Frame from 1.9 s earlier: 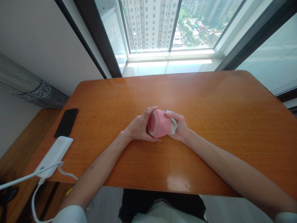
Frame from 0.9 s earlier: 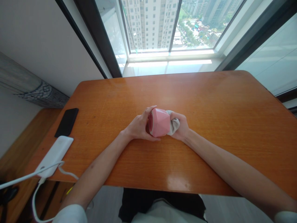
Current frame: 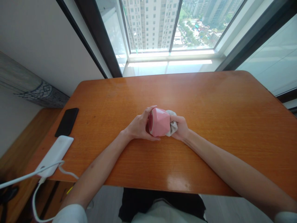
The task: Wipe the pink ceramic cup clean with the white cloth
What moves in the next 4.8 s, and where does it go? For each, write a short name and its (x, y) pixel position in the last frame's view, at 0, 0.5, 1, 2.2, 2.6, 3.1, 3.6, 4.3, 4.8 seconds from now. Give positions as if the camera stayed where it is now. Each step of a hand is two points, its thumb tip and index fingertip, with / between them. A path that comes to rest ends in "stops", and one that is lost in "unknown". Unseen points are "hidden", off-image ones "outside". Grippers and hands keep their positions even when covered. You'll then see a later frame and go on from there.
white cloth: (173, 125) (172, 125) (172, 123) (171, 122) (170, 125) (169, 127) (168, 129) (166, 132) (166, 132)
left hand: (158, 141)/(156, 106) (158, 141)/(156, 106) (158, 141)/(156, 106) (157, 139)/(157, 111) (157, 140)/(157, 113) (156, 140)/(158, 115) (156, 139)/(160, 117) (154, 138)/(160, 116) (153, 135)/(160, 114)
right hand: (166, 121)/(167, 122) (164, 120)/(166, 122) (163, 121)/(167, 124) (158, 127)/(161, 130) (160, 130)/(162, 133) (161, 132)/(162, 135) (160, 133)/(161, 137) (159, 136)/(160, 138) (150, 137)/(154, 136)

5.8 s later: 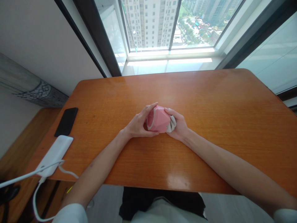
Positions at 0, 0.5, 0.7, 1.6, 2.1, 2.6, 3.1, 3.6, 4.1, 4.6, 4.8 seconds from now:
white cloth: (172, 124) (170, 124) (170, 123) (166, 127) (165, 128) (171, 119) (173, 123) (171, 124) (170, 123) (167, 128) (168, 128)
left hand: (158, 136)/(157, 103) (157, 134)/(155, 103) (157, 134)/(155, 103) (153, 133)/(156, 105) (153, 131)/(156, 105) (155, 134)/(154, 102) (157, 137)/(155, 105) (157, 136)/(155, 107) (156, 135)/(157, 111) (155, 135)/(158, 113) (154, 133)/(158, 110)
right hand: (164, 109)/(159, 114) (166, 107)/(154, 113) (166, 108)/(156, 114) (152, 136)/(154, 133) (149, 133)/(152, 132) (157, 126)/(154, 117) (165, 116)/(157, 116) (165, 110)/(155, 118) (157, 125)/(155, 123) (151, 138)/(153, 132) (150, 134)/(151, 128)

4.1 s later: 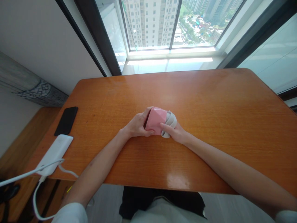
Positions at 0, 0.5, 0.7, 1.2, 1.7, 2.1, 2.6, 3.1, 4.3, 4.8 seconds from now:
pink faceted ceramic cup: (156, 121) (156, 122) (157, 121) (162, 114) (162, 117) (162, 118) (160, 118) (159, 119) (154, 122) (155, 121)
white cloth: (171, 122) (168, 128) (168, 127) (176, 120) (174, 121) (174, 122) (172, 123) (171, 123) (161, 132) (161, 131)
left hand: (156, 135)/(157, 110) (156, 135)/(159, 113) (154, 133)/(159, 109) (159, 132)/(156, 100) (159, 134)/(156, 102) (159, 134)/(155, 102) (158, 133)/(156, 104) (157, 132)/(156, 104) (150, 125)/(158, 109) (149, 123)/(158, 106)
right hand: (158, 124)/(156, 122) (151, 137)/(153, 131) (150, 134)/(152, 127) (170, 107)/(164, 108) (167, 107)/(163, 113) (168, 105)/(162, 115) (167, 106)/(158, 116) (164, 113)/(158, 119) (150, 136)/(152, 134) (153, 131)/(156, 134)

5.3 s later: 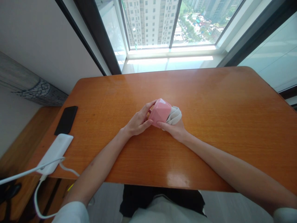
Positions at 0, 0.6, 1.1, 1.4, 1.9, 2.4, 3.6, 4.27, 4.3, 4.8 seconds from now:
pink faceted ceramic cup: (160, 113) (160, 119) (159, 122) (158, 123) (158, 122) (158, 120) stops
white cloth: (175, 115) (172, 119) stops
left hand: (153, 124)/(157, 101) (154, 135)/(162, 121) (158, 141)/(166, 125) (158, 141)/(164, 125) (157, 140)/(163, 120) (161, 135)/(163, 110) (160, 140)/(162, 112) (164, 136)/(161, 110) (164, 135)/(161, 110) (161, 134)/(157, 103)
right hand: (155, 123)/(156, 115) (165, 112)/(159, 112) (163, 113)/(156, 113) (164, 108)/(157, 113) (163, 107)/(157, 116) (163, 106)/(156, 115) (166, 105)/(160, 112) (165, 106)/(163, 114) (165, 106)/(162, 114) (165, 106)/(160, 112)

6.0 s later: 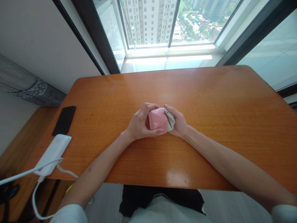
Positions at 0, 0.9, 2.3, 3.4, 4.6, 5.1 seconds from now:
left hand: (164, 133)/(159, 109) (162, 138)/(162, 110) (162, 140)/(161, 109) (160, 124)/(158, 108) (163, 127)/(157, 106) (163, 140)/(159, 104)
right hand: (164, 105)/(160, 113) (167, 101)/(156, 108) (169, 101)/(157, 108) (166, 105)/(158, 114) (167, 103)/(160, 113) (171, 100)/(164, 109)

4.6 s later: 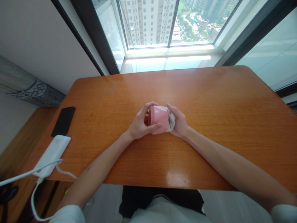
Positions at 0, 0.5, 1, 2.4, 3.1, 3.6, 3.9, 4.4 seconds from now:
left hand: (162, 128)/(157, 107) (162, 141)/(158, 104) (162, 131)/(158, 105) (160, 127)/(155, 106) (163, 135)/(158, 103) (160, 125)/(155, 106) (161, 135)/(155, 101) (163, 134)/(158, 106)
right hand: (167, 104)/(159, 113) (170, 100)/(163, 110) (169, 101)/(161, 111) (168, 103)/(157, 113) (171, 98)/(158, 106) (168, 104)/(158, 113) (172, 99)/(161, 111) (171, 99)/(159, 111)

